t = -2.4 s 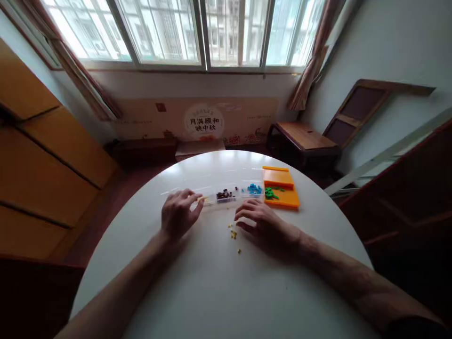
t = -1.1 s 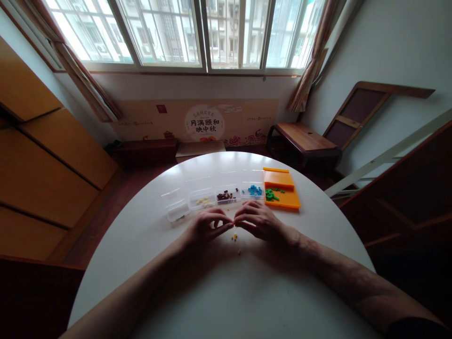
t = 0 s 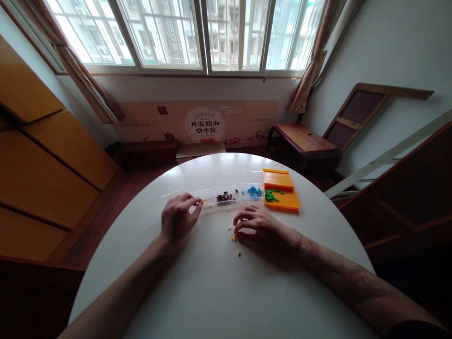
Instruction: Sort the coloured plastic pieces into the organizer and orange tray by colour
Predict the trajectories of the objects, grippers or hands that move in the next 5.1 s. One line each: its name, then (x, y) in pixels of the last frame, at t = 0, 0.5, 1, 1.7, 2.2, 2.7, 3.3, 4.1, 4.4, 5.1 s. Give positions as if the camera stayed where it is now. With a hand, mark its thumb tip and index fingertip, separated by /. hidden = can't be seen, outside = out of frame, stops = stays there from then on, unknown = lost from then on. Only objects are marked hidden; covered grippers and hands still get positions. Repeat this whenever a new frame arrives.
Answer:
small yellow plastic piece: (235, 235) (235, 222) (224, 216) (198, 202) hidden hidden hidden hidden hidden hidden
small yellow plastic piece: hidden hidden hidden hidden (235, 222) (234, 222) (236, 227) (205, 204) hidden hidden
small yellow plastic piece: (239, 254) (239, 254) (239, 254) (239, 254) (239, 254) (239, 254) (239, 254) (239, 254) (238, 247) (236, 230)
left hand: (200, 201)/(201, 203) (229, 223)/(230, 222) (223, 217)/(225, 217) (197, 201)/(197, 204) (211, 209)/(211, 209) (234, 225)/(236, 224) (235, 228)/(236, 228) (203, 203)/(204, 206) (196, 200)/(197, 202) (203, 204)/(203, 206)
right hand: (236, 236)/(236, 235) (238, 224)/(234, 223) (236, 226)/(234, 223) (237, 227)/(236, 229) (237, 223)/(237, 224) (237, 225)/(235, 224) (237, 227)/(239, 225) (240, 250)/(240, 247) (240, 257)/(237, 256) (238, 231)/(237, 233)

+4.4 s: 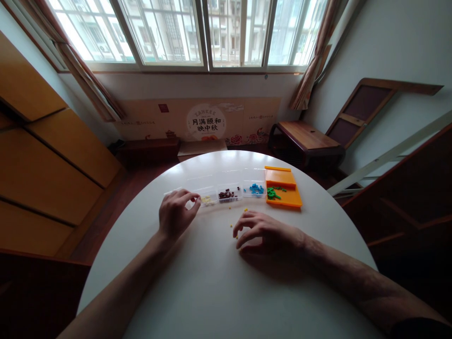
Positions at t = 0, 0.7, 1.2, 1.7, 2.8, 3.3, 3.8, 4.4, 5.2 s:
small yellow plastic piece: (240, 243) (239, 226) (239, 223) (236, 224) (201, 196) hidden hidden hidden hidden
small yellow plastic piece: hidden hidden hidden hidden (253, 217) (254, 217) (240, 222) (236, 228) (183, 200)
left hand: (198, 197)/(199, 199) (205, 201)/(205, 203) (237, 225)/(236, 223) (235, 224)/(234, 223) (199, 196)/(199, 197) (218, 218)/(221, 217) (234, 232)/(233, 225) (233, 228)/(233, 229) (182, 200)/(180, 202)
right hand: (242, 253)/(239, 252) (240, 228)/(239, 230) (239, 224)/(241, 223) (238, 226)/(237, 224) (255, 215)/(253, 217) (258, 217)/(259, 220) (242, 225)/(242, 225) (238, 231)/(239, 229) (250, 214)/(246, 213)

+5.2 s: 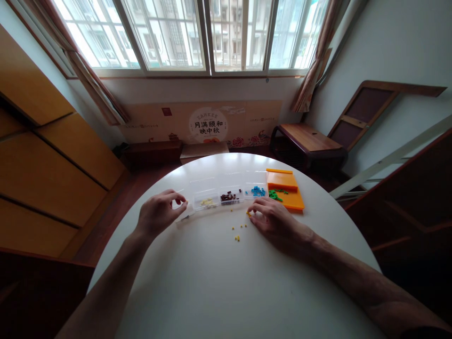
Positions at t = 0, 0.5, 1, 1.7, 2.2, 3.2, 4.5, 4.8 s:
small yellow plastic piece: (249, 216) (249, 215) (250, 216) (242, 225) (238, 230) (185, 208) hidden hidden
small yellow plastic piece: (248, 213) (248, 213) (248, 213) hidden hidden (248, 214) (239, 227) (238, 227)
left hand: (186, 202)/(184, 204) (182, 207)/(179, 209) (184, 210)/(180, 213) (236, 234)/(234, 232) (234, 231)/(235, 234) (184, 208)/(181, 212) (236, 229)/(235, 231) (234, 228)/(235, 231)
right hand: (252, 216)/(249, 215) (250, 215)/(250, 217) (252, 213)/(251, 217) (244, 226)/(244, 227) (242, 230)/(244, 227) (251, 211)/(249, 213) (241, 229)/(240, 229) (242, 227)/(243, 227)

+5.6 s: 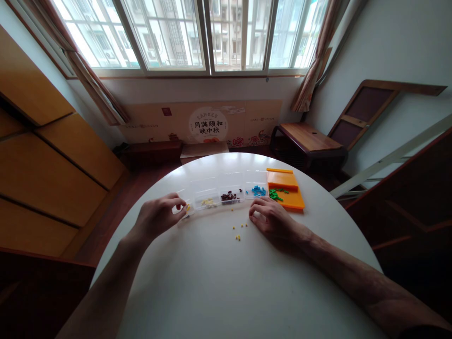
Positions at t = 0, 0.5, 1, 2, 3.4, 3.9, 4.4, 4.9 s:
small yellow plastic piece: hidden (247, 215) (242, 224) (208, 210) hidden hidden hidden hidden
small yellow plastic piece: (246, 225) (246, 225) (246, 225) (246, 225) (243, 219) (240, 226) (240, 229) (199, 205)
left hand: (185, 206)/(182, 209) (189, 207)/(187, 209) (240, 232)/(239, 231) (208, 210)/(209, 212) (221, 218)/(219, 221) (240, 230)/(239, 232) (239, 232)/(237, 236) (197, 205)/(197, 207)
right hand: (252, 215)/(252, 219) (249, 215)/(249, 216) (244, 226)/(244, 227) (252, 226)/(250, 222) (247, 222)/(245, 222) (242, 230)/(240, 226) (241, 236)/(240, 230) (242, 239)/(240, 228)

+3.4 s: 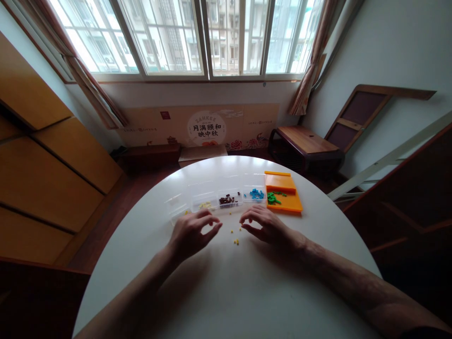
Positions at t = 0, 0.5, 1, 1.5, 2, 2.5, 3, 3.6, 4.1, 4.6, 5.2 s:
small yellow plastic piece: (241, 223) (238, 230) (238, 233) (197, 209) (186, 209) hidden hidden hidden hidden hidden hidden
small yellow plastic piece: (240, 230) hidden hidden hidden hidden (241, 225) (239, 227) (239, 233) (219, 219) (199, 213) (185, 211)
left hand: (219, 222)/(217, 225) (238, 234)/(237, 236) (237, 236)/(236, 240) (195, 209)/(195, 211) (184, 207)/(182, 211) (180, 210)/(179, 214) (234, 235)/(236, 235) (238, 235)/(237, 238) (219, 220)/(219, 222) (197, 215)/(199, 217) (181, 212)/(183, 214)
right hand: (245, 226)/(243, 226) (240, 234)/(238, 230) (239, 240)/(238, 234) (240, 243)/(238, 232) (244, 231)/(240, 232) (244, 226)/(244, 230) (242, 229)/(241, 230) (240, 237)/(243, 232) (248, 231)/(245, 229) (241, 236)/(232, 236) (241, 232)/(239, 234)

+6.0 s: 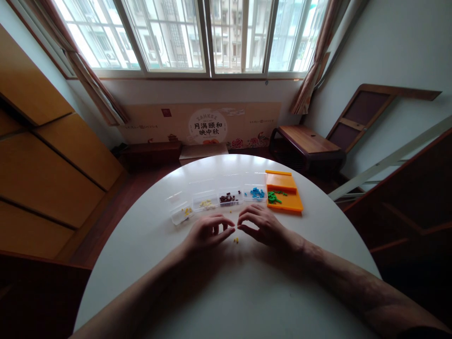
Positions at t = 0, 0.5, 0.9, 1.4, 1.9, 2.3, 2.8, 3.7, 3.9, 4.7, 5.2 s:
small yellow plastic piece: (238, 226) (238, 229) (218, 214) (188, 207) hidden hidden hidden hidden hidden hidden hidden
small yellow plastic piece: (237, 242) (237, 242) (237, 242) (237, 238) (236, 234) (238, 234) (239, 224) (198, 205) (191, 208) hidden hidden
small yellow plastic piece: (234, 241) (234, 241) (234, 241) (234, 241) (234, 241) (234, 241) (234, 241) hidden hidden (238, 227) (238, 226)
left hand: (234, 229)/(234, 229) (237, 231)/(238, 233) (216, 215)/(217, 216) (185, 205)/(186, 207) (182, 209)/(181, 212) (181, 211)/(180, 213) (226, 227)/(224, 223) (196, 207)/(197, 209) (189, 208)/(187, 212) (188, 208)/(186, 212) (236, 232)/(238, 232)
right hand: (239, 227)/(240, 226) (239, 232)/(239, 230) (238, 246)/(238, 236) (240, 242)/(239, 246) (240, 234)/(237, 238) (240, 233)/(240, 238) (241, 226)/(240, 226) (238, 241)/(233, 240) (239, 240)/(233, 241) (239, 229)/(240, 231) (241, 229)/(239, 229)

